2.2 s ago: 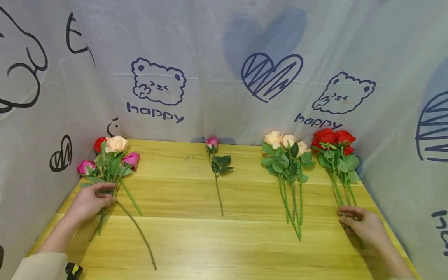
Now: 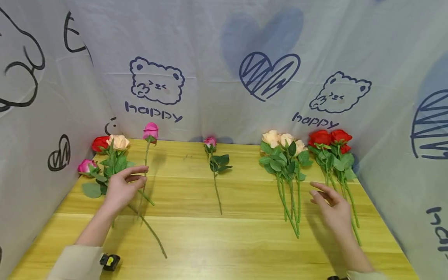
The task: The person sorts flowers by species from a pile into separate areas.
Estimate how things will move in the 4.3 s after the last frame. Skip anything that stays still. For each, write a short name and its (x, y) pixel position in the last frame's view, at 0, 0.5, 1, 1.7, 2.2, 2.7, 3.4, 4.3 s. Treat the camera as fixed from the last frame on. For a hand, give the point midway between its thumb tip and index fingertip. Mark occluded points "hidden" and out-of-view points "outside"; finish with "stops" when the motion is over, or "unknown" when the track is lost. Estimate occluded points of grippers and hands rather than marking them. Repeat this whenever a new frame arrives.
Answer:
pink rose with bare stem: (146, 163) (192, 162) (221, 169) (223, 170) (228, 166) (265, 159) (325, 164) (337, 177)
left hand: (150, 171) (194, 168) (224, 174) (225, 176) (226, 174) (196, 168) (135, 171) (120, 187)
right hand: (306, 185) (262, 188) (233, 202) (231, 205) (238, 203) (267, 198) (318, 194) (331, 202)

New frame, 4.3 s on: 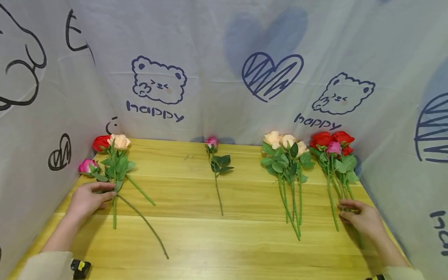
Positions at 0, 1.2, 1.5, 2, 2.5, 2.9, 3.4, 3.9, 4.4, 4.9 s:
pink rose with bare stem: (339, 179) (335, 181) (328, 170) (273, 168) (236, 175) (231, 177) stops
peach rose with leaves: (115, 174) (115, 174) (116, 172) (119, 169) (120, 168) (121, 167) (118, 165) (144, 152) (197, 151) (219, 150)
left hand: (121, 187) (120, 187) (121, 186) (125, 183) (127, 182) (128, 182) (127, 179) (154, 168) (201, 165) (223, 170)
right hand: (332, 204) (328, 202) (321, 196) (271, 195) (241, 198) (233, 201) (235, 195) (235, 184) (224, 193) (222, 196)

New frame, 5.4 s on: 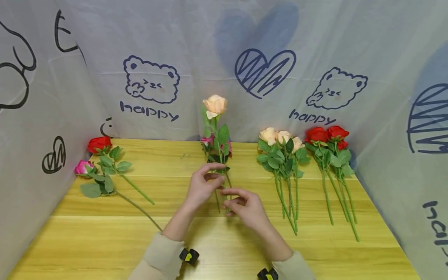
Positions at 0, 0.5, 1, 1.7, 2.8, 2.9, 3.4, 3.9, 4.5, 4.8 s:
peach rose with leaves: (220, 150) (245, 151) (282, 158) (286, 166) stops
red rose with leaves: (117, 170) (117, 170) (117, 170) (117, 170) (116, 168) (116, 169) (118, 166) (119, 161) (148, 151) (176, 146)
left hand: (224, 171) (204, 169) (148, 173) (123, 173) (127, 169) (127, 169) (128, 169) (129, 164) (157, 157) (185, 156)
right hand: (223, 194) (245, 193) (280, 196) (288, 200) (287, 200) (287, 200) (287, 200) (286, 198) (265, 185) (240, 187)

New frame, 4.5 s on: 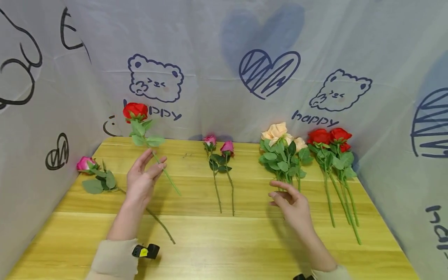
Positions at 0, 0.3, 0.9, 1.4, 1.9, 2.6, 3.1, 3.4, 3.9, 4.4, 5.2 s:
red rose with leaves: (152, 149) (180, 145) (212, 150) (218, 151) (244, 137) (300, 144) (326, 155) (332, 162) (333, 165) stops
left hand: (160, 156) (188, 156) (218, 164) (222, 167) (209, 164) (154, 165) (132, 180) (134, 188) (141, 193) (143, 194) (137, 186)
right hand: (268, 186) (243, 188) (224, 194) (224, 196) (245, 188) (293, 189) (318, 194) (330, 197) (331, 200) stops

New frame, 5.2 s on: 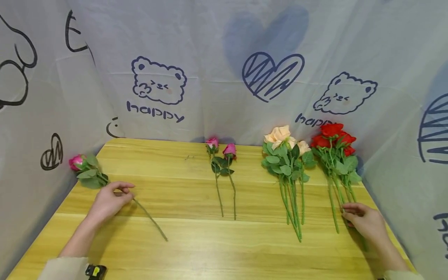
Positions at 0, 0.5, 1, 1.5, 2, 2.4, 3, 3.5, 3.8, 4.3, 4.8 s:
long-stemmed pink rose with leaves: (123, 191) (135, 189) (138, 185) (163, 171) (199, 169) (217, 172) (219, 178) (225, 182) (226, 188) (226, 192) (226, 192)
left hand: (138, 188) (142, 184) (146, 178) (168, 168) (202, 165) (219, 169) (221, 172) (224, 171) (226, 179) (226, 183) (225, 183)
right hand: (335, 205) (335, 205) (337, 202) (306, 191) (257, 195) (228, 202) (224, 204) (227, 211) (225, 215) (222, 218) (221, 217)

